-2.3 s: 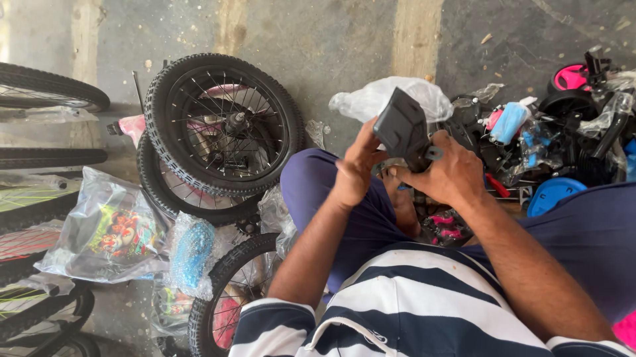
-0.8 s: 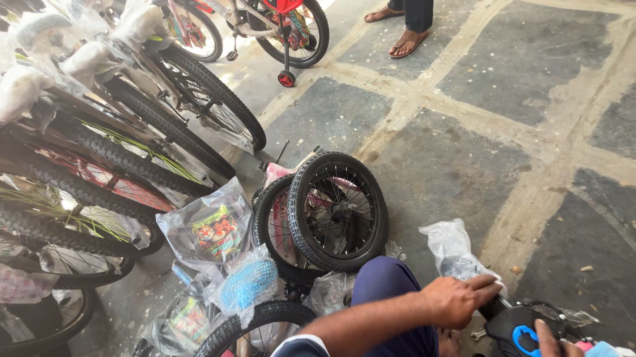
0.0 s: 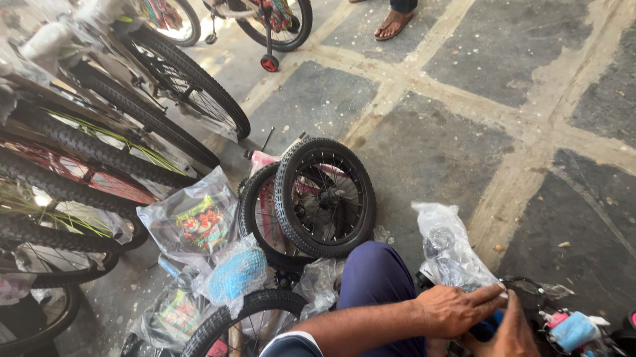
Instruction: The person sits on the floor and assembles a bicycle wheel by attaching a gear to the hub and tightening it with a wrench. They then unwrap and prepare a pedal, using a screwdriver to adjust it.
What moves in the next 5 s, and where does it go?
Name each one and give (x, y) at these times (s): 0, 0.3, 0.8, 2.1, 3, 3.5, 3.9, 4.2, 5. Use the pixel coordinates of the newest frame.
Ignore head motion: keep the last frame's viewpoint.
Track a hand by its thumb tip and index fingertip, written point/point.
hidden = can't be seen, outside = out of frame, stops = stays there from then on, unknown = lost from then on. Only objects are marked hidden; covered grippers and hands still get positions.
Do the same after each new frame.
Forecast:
black mudguard with blue rings: (469, 296) (465, 289) (404, 257) (428, 257) (431, 264) (432, 262) (430, 263) (418, 255) (367, 211)
clear plastic bag: (449, 250) (449, 249) (403, 231) (417, 258) (423, 270) (425, 270) (422, 272) (408, 264) (359, 212)
left hand: (472, 318)/(501, 297) (437, 356)/(494, 314) (407, 254)/(410, 234) (396, 288)/(401, 279) (425, 269)/(433, 270) (427, 271)/(434, 267) (424, 272)/(430, 269) (415, 271)/(420, 260) (354, 178)/(360, 173)
right hand: (464, 332)/(518, 294) (478, 320)/(500, 279) (419, 304)/(421, 285) (422, 305)/(425, 276) (456, 269)/(460, 252) (439, 266)/(434, 256) (436, 259)/(429, 253) (439, 256)/(437, 239) (414, 288)/(411, 285)

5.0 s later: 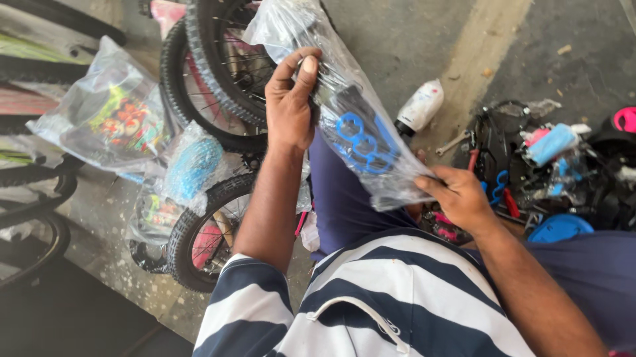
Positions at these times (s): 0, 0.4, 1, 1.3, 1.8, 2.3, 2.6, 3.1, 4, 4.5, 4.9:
black mudguard with blue rings: (343, 107) (340, 115) (237, 172) (235, 163) hidden hidden hidden hidden hidden hidden hidden
clear plastic bag: (338, 99) (346, 114) (231, 151) (295, 133) stops
crumpled translucent plastic bag: (295, 168) (295, 168) (295, 168) (295, 168) (297, 140) (300, 86) (452, 12) (483, 113) (442, 105) (449, 101) (462, 78)
black mudguard with blue rings: (494, 164) (494, 164) (494, 164) (494, 164) (494, 164) (494, 164) (494, 164) (494, 164) (494, 164) (511, 149) (514, 153)
left hand: (314, 62)/(321, 52) (288, 59)/(294, 55) (245, 147)/(243, 138) (269, 152)/(269, 139) (298, 151)/(297, 153) (277, 75)/(279, 63) (413, 73)/(431, 66) (486, 159)/(480, 148) (447, 130)/(459, 122) (459, 124)/(473, 109) (449, 99)/(458, 63)
right hand: (415, 184)/(410, 178) (406, 181)/(409, 167) (443, 193)/(450, 181) (443, 192)/(450, 177) (512, 184)/(527, 180) (470, 194)/(481, 184) (465, 190)/(476, 179) (505, 154)/(503, 149) (473, 191)/(521, 179) (500, 169)/(505, 168) (508, 209)/(574, 164)

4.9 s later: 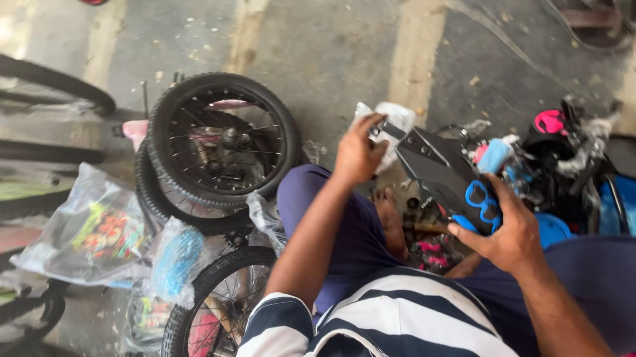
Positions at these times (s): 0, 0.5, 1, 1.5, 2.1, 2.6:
crumpled translucent plastic bag: (388, 127) (382, 114) (371, 125) (396, 113) (399, 105) (437, 121)
black mudguard with blue rings: (447, 177) (441, 174) (483, 160) (531, 196) (526, 184) (532, 173)
left hand: (384, 145)/(382, 117) (364, 148)/(379, 108) (360, 142)/(356, 110) (378, 129)/(386, 97) (379, 126)/(384, 93) (418, 181)/(446, 151)
right hand: (457, 225)/(492, 175) (455, 212)/(488, 169) (477, 192)/(486, 180) (505, 209)/(559, 202) (500, 214)/(555, 211) (445, 166)/(455, 160)

